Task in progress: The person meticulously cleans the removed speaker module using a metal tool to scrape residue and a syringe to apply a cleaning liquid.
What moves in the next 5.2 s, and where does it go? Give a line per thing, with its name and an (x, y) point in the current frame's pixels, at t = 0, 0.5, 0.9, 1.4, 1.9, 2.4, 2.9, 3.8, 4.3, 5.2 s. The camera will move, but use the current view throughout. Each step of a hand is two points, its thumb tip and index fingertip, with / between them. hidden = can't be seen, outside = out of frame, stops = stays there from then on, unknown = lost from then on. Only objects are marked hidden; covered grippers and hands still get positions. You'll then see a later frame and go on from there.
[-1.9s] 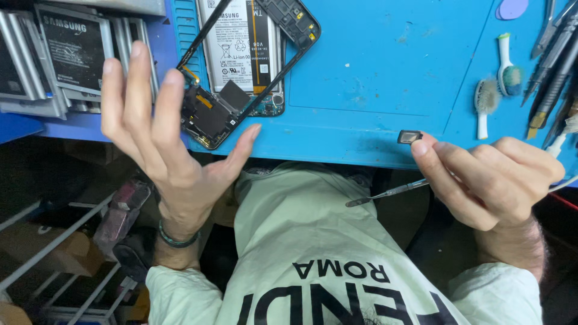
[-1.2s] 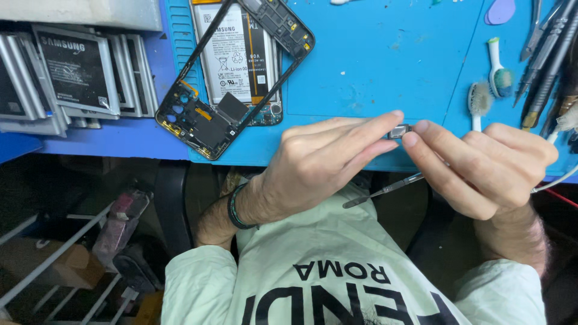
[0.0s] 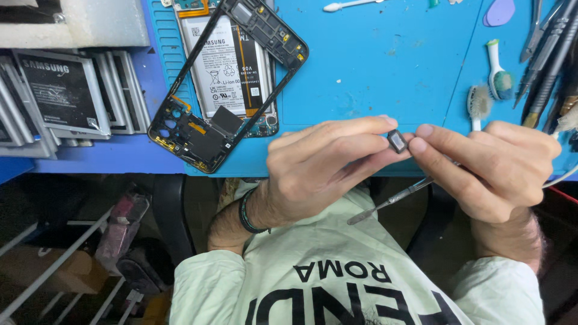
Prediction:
small speaker module: (397, 142) (402, 146) (405, 148) (403, 144) (397, 127) (389, 116) (385, 107) (383, 107) (382, 107) (389, 118)
metal spatula tool: (415, 187) (417, 187) (416, 186) (419, 186) (426, 178) (420, 158) (409, 147) (408, 140) (403, 140) (423, 155)
left hand: (397, 150)/(389, 144) (391, 155)/(396, 149) (400, 161)/(398, 152) (396, 154)/(392, 147) (393, 132)/(387, 129) (383, 126)/(380, 127) (376, 115)/(380, 115) (377, 115)/(375, 85) (375, 114)/(383, 99) (383, 127)/(376, 96)
right hand: (423, 140)/(410, 140) (413, 154)/(413, 137) (414, 141)/(415, 140) (419, 149)/(417, 132) (409, 135)/(413, 116) (395, 115)/(402, 103) (389, 105)/(400, 96) (387, 105)/(399, 97) (386, 101)/(401, 96) (397, 120)/(409, 106)

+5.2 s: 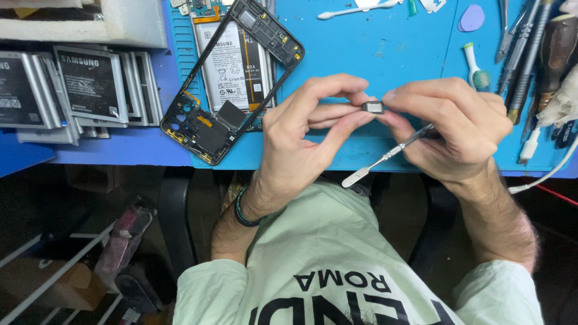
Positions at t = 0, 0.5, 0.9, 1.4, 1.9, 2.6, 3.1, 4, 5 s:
small speaker module: (374, 107) (374, 108) (375, 109) (375, 109) (376, 110) (378, 109) (372, 103) (374, 106) (364, 102)
metal spatula tool: (406, 143) (406, 142) (407, 144) (404, 145) (406, 146) (404, 144) (428, 136) (514, 131) (413, 71)
left hand: (368, 115)/(359, 85) (369, 116)/(358, 84) (370, 119)/(358, 86) (371, 118)/(360, 90) (371, 119)/(361, 89) (372, 121)/(364, 93) (368, 114)/(363, 89) (372, 117)/(362, 89) (356, 104)/(367, 95)
right hand: (382, 111)/(392, 99) (382, 111)/(391, 99) (384, 112)/(391, 102) (383, 112)/(394, 104) (383, 113)/(395, 105) (387, 110)/(393, 104) (391, 101)/(420, 97) (502, 128)/(498, 71) (410, 55)/(410, 58)

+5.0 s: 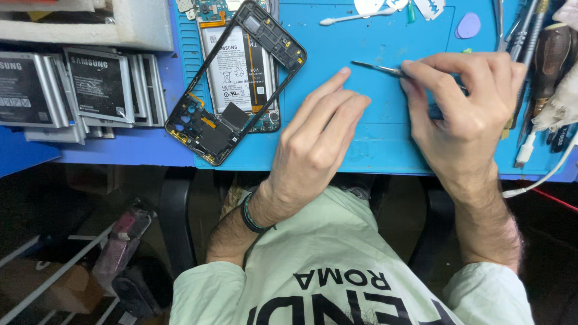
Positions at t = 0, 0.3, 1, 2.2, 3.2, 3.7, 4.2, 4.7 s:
small speaker module: (363, 106) (361, 105) (362, 102) (352, 101) stops
metal spatula tool: (411, 77) (411, 76) (415, 75) (432, 78) stops
black phone midframe: (236, 83) (236, 83) (236, 83) (236, 83) (236, 83) (236, 86) (322, 123) (296, 76)
left hand: (356, 108)/(367, 99) (353, 106)/(363, 92) (352, 104)/(365, 91) (377, 167)/(365, 158) (264, 143)/(168, 78) (243, 133)/(151, 84) (304, 165)/(258, 102) (259, 116)/outside
right hand: (409, 62)/(409, 65) (411, 64)/(412, 65) (428, 70)/(428, 69) outside (449, 97)/(450, 90) (445, 100)/(443, 93) (421, 90)/(437, 72) (430, 124)/(454, 99)

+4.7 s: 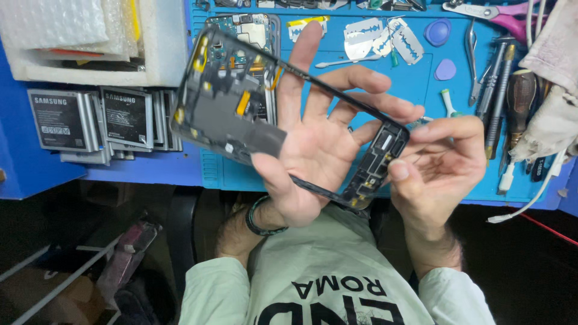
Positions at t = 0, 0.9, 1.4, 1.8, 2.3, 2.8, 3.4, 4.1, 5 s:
small speaker module: (343, 135) (343, 135) (343, 135) (343, 135) (343, 135) (341, 133) (295, 80) stops
black phone midframe: (291, 117) (305, 93) (295, 92) (284, 93) (212, 148) (223, 168) (228, 168) (320, 171) (347, 162)
short white brush with gray bristles: (428, 141) (428, 141) (428, 141) (428, 141) (428, 141) (428, 141) (428, 141) (419, 131) hidden
left hand: (252, 163)/(307, 30) (228, 103)/(355, 22) (224, 108)/(355, 23) (217, 121)/(354, 21) (157, 193)/(270, 116) (157, 212)/(268, 138) (203, 228)/(260, 137) (377, 220)/(328, 134) (320, 211)/(300, 172)
right hand: (402, 162)/(427, 139) (392, 178)/(434, 164) (380, 177)/(418, 161) (374, 173)/(405, 155) (358, 151)/(363, 133) (345, 132)/(350, 125) (300, 79)/(300, 70) (421, 144)/(428, 127) (374, 194)/(383, 131)

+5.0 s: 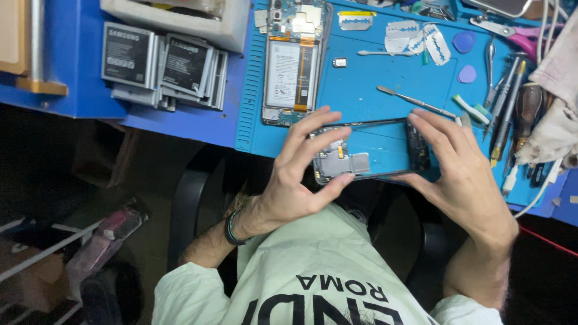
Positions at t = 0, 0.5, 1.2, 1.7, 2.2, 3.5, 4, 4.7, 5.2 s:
black phone midframe: (370, 150) (372, 143) (371, 150) (364, 145) (371, 139) (370, 134) stops
short white brush with gray bristles: hidden hidden (467, 146) (467, 142) (461, 139) (462, 152) (508, 145) (489, 202) (446, 229)
left hand: (354, 175)/(347, 132) (244, 136)/(212, 78) (347, 191)/(349, 164) (358, 185)/(383, 144) (378, 190)/(378, 166) unknown
right hand: (396, 176)/(414, 116) (406, 162)/(422, 134) (473, 144)/(478, 140) (451, 142)/(464, 128) (461, 135)/(470, 151) (455, 152)/(462, 159) (477, 144)/(501, 149) (528, 238)/(558, 224) unknown

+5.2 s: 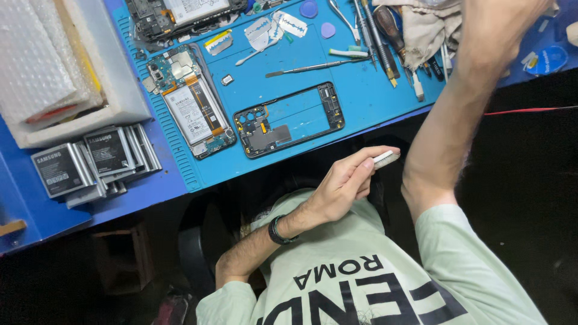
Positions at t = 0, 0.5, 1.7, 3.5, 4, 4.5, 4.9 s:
black phone midframe: (289, 120) (289, 120) (289, 120) (289, 120) (289, 120) (289, 120) (304, 117)
short white brush with gray bristles: (385, 159) (390, 154) (471, 142) (410, 151) (421, 128) (373, 91) (364, 88)
left hand: (372, 160)/(395, 149) (376, 159)/(373, 157) (458, 147)/(470, 140) (394, 155)/(392, 152) (374, 171)/(357, 146) (286, 150)/(277, 80) (280, 144)/(283, 94)

